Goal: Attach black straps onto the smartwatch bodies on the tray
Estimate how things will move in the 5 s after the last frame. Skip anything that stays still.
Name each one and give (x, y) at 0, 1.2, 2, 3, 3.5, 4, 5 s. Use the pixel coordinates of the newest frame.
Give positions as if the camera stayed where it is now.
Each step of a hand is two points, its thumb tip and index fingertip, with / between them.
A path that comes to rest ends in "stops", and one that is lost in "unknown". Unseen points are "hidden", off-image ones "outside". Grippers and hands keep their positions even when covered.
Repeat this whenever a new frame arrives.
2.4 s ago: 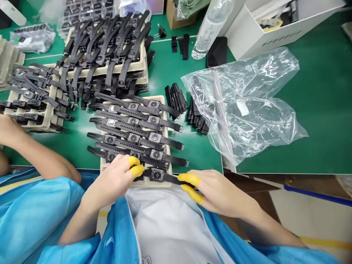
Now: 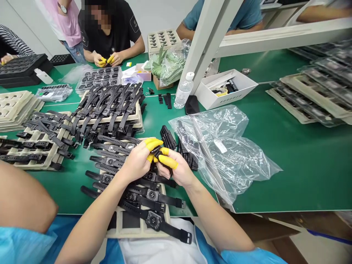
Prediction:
black smartwatch body: (155, 151) (158, 150) (158, 152) (127, 139) (156, 153) (159, 150) (147, 149)
black watch strap: (164, 163) (168, 160) (164, 160) (144, 155) (158, 174) (148, 167) (130, 154)
black watch strap with buckle: hidden hidden hidden (166, 167) (166, 163) (168, 158) (160, 153)
left hand: (148, 154)/(163, 143) (148, 154)/(162, 141) (156, 158)/(161, 145) (125, 130)/(121, 132) (151, 154)/(163, 144) (156, 157)/(165, 143) (125, 153)/(132, 145)
right hand: (159, 156)/(158, 160) (162, 152)/(162, 157) (161, 152)/(164, 158) (157, 158)/(162, 166) (157, 155)/(159, 161) (162, 151)/(163, 156) (155, 159)/(151, 158)

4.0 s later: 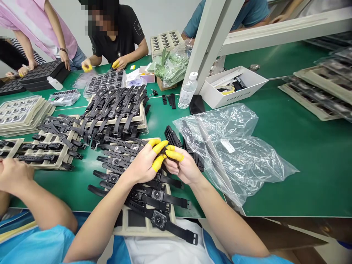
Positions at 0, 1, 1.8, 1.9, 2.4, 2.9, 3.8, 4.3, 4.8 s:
black smartwatch body: (163, 150) (151, 149) (137, 218) stops
black smartwatch body: (119, 219) (119, 219) (116, 218) (115, 218) (114, 218) (111, 218) (153, 144) (155, 148) (157, 154)
black watch strap: (151, 165) (134, 153) (111, 220) stops
black watch strap with buckle: (172, 158) (163, 152) (151, 226) (152, 228) (158, 232) stops
black watch strap: hidden hidden hidden hidden (170, 143) (172, 148) (164, 166) (169, 160) (167, 165)
left hand: (160, 157)/(169, 143) (130, 153)/(136, 145) (116, 211)/(124, 207) (116, 210)/(119, 208) (104, 232)/(109, 230) (97, 226)/(108, 226) (148, 153)/(155, 141) (153, 153)/(161, 143) (150, 158)/(163, 146)
right hand: (166, 151)/(167, 155) (159, 159)/(156, 158) (167, 232)/(169, 240) (166, 237)/(172, 238) (176, 142)/(168, 138) (174, 156)/(169, 150) (163, 150)/(161, 160) (168, 154)/(163, 160) (162, 156)/(162, 160)

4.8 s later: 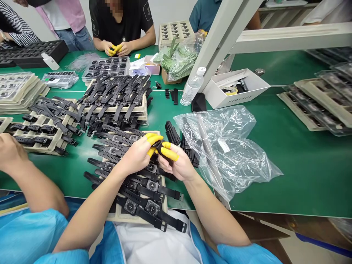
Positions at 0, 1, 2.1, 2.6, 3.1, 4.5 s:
black smartwatch body: (157, 145) (155, 145) (159, 147) (163, 146) (167, 144) (104, 212)
black watch strap: (166, 157) (169, 151) (160, 166) hidden hidden (90, 205)
left hand: (148, 149)/(163, 138) (158, 149)/(160, 140) (150, 150)/(165, 139) (156, 151)/(168, 138) (156, 150)/(166, 138) (89, 203)/(97, 204)
right hand: (162, 148)/(161, 151) (165, 145)/(161, 149) (160, 149)/(160, 152) (163, 147)/(162, 149) (163, 146)/(160, 146) (135, 214)/(137, 223)

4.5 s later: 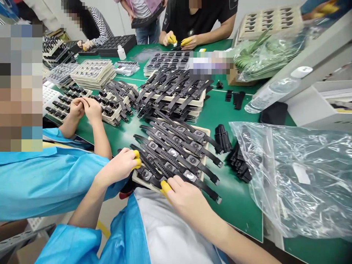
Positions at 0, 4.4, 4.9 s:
black smartwatch body: (146, 174) hidden (270, 227)
beige tray of smartwatches: (172, 155) hidden outside

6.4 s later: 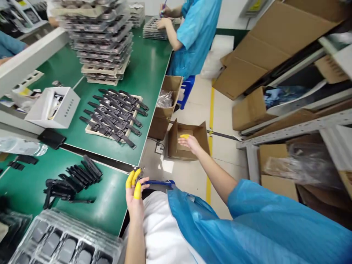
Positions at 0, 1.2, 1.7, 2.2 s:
open brown cardboard box: (188, 141) (194, 146) (185, 165) (193, 149)
left hand: (138, 182)/(133, 172) (163, 188)/(159, 183) (167, 172)/(164, 170) (180, 160)/(170, 160)
right hand: (181, 135)/(178, 136) (191, 169)/(192, 170) (189, 177)/(191, 181) (190, 169)/(191, 171)

